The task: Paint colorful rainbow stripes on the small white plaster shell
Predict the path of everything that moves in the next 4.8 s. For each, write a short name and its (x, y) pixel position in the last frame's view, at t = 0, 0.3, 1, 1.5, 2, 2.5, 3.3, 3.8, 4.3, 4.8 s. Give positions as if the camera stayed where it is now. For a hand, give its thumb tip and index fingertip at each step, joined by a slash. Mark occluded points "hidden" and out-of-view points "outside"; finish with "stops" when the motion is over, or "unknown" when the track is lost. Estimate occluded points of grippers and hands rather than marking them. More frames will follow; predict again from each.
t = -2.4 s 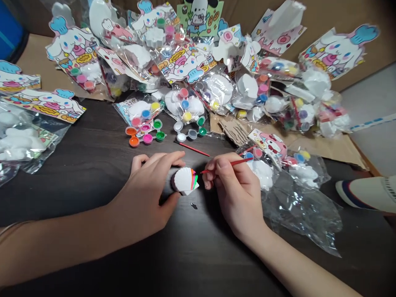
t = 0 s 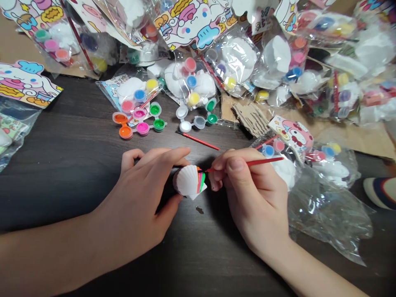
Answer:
thin red paintbrush: (240, 165) (239, 165) (241, 164) (240, 164) (240, 163) (248, 165) (239, 167) (239, 170) (239, 171) (239, 178)
right hand: (230, 158)/(219, 176) (229, 158)/(218, 176) (230, 157)/(218, 175) (227, 157)/(217, 175) (229, 156)/(220, 173) (241, 155)/(233, 173) (229, 160)/(221, 178) (230, 163)/(220, 183) (228, 166)/(220, 189) (228, 172)/(219, 193)

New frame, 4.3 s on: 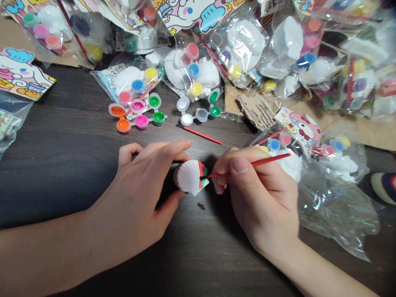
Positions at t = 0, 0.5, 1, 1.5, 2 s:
small white plaster shell: (191, 177) (190, 177) (196, 184) hidden hidden
thin red paintbrush: (244, 166) (244, 173) (290, 174) (292, 162) hidden
left hand: (170, 181)/(192, 153) (171, 181)/(191, 150) (172, 182)/(197, 144) unknown
right hand: (233, 161)/(223, 185) (232, 167)/(222, 189) (306, 150)/(264, 171) (321, 139)/(269, 159) unknown

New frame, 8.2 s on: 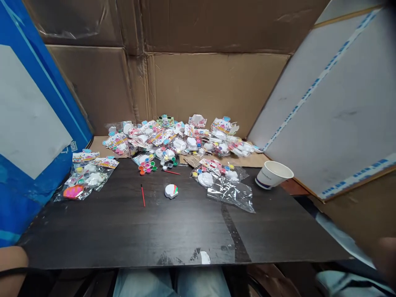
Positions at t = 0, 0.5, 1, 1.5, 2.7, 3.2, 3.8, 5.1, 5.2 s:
thin red paintbrush: (172, 172) (172, 172) (172, 172) (172, 172) (172, 172) (172, 172) (173, 173) (163, 182) (161, 181)

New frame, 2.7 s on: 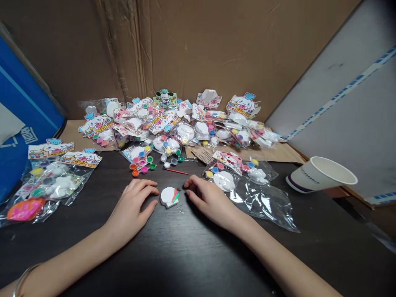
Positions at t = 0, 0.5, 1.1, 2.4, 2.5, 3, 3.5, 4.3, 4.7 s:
thin red paintbrush: (176, 171) (176, 171) (175, 175) (165, 207) (162, 207) (196, 147) (190, 147) (188, 148) (193, 149)
left hand: (155, 197)/(159, 197) (154, 197)/(159, 197) (153, 195)/(157, 198) (149, 201)/(156, 205) (147, 199)/(151, 207) (149, 194)/(151, 178) (149, 193)/(154, 183) (151, 193)/(156, 185) (157, 203)/(157, 182)
right hand: (188, 190)/(185, 191) (188, 180)/(184, 175) (185, 177)/(185, 177) (180, 209)/(187, 213) (169, 216)/(176, 212) (194, 145)/(193, 151) (188, 147)/(187, 154) (187, 147)/(186, 154) (194, 146)/(189, 150)

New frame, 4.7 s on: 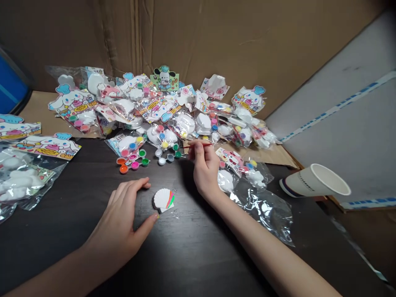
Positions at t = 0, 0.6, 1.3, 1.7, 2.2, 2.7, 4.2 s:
thin red paintbrush: (196, 145) (191, 179) (189, 181) stops
left hand: (149, 206)/(150, 181) (153, 204)/(159, 176) (153, 201)/(160, 177) stops
right hand: (198, 141)/(191, 145) (190, 173)/(186, 185) (186, 177)/(181, 188) stops

